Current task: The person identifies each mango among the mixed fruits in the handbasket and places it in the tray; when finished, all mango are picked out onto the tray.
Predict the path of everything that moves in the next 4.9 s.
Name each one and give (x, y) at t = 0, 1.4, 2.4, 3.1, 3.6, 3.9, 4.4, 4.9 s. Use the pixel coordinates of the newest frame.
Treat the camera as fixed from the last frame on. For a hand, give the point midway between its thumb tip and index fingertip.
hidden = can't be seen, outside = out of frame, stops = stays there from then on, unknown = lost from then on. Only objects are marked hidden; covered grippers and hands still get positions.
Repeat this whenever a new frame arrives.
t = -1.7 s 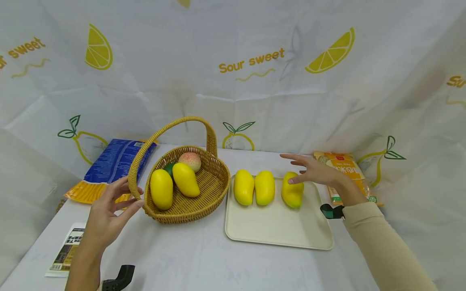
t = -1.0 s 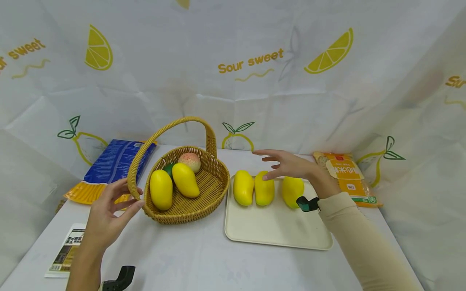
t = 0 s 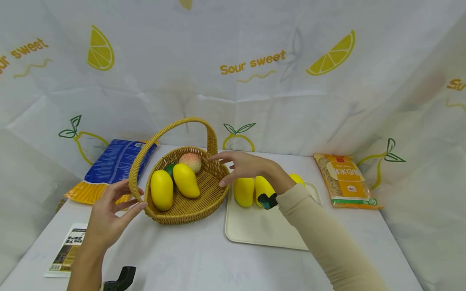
yellow mango: (186, 180) (186, 180) (186, 185) (191, 182) (203, 175) (223, 173) (253, 173) (265, 194)
right hand: (219, 172) (183, 179) (182, 180) (188, 177) (202, 166) (222, 164) (256, 163) (268, 184)

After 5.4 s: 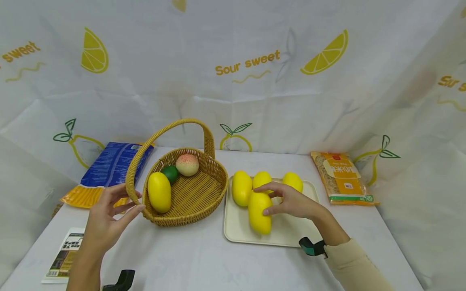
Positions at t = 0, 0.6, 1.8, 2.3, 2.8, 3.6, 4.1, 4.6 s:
yellow mango: (260, 213) (256, 222) (256, 219) stops
right hand: (264, 202) (261, 211) (263, 212) (268, 203) (258, 192) (219, 180) (193, 179) (171, 178)

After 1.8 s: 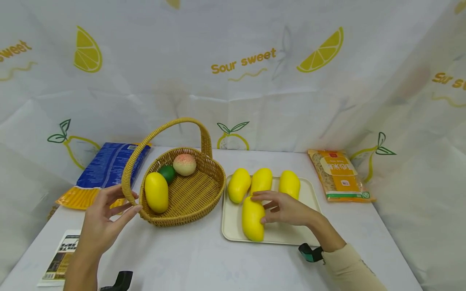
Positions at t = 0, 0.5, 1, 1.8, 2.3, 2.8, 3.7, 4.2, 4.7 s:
right hand: (261, 210) (266, 202) (256, 191) (216, 179) (190, 178) (168, 178) (155, 179) (153, 183) (153, 185)

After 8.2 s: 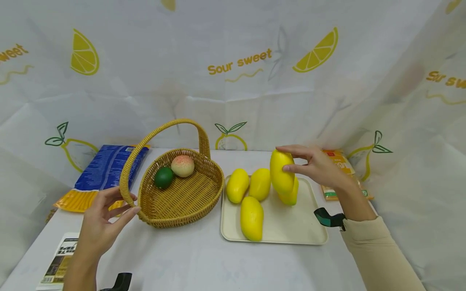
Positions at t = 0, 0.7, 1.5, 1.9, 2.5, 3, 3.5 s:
yellow mango: (282, 172) (281, 207) (278, 218) stops
right hand: (286, 159) (282, 195) (277, 205) (277, 205) (275, 206) (277, 206) (285, 207)

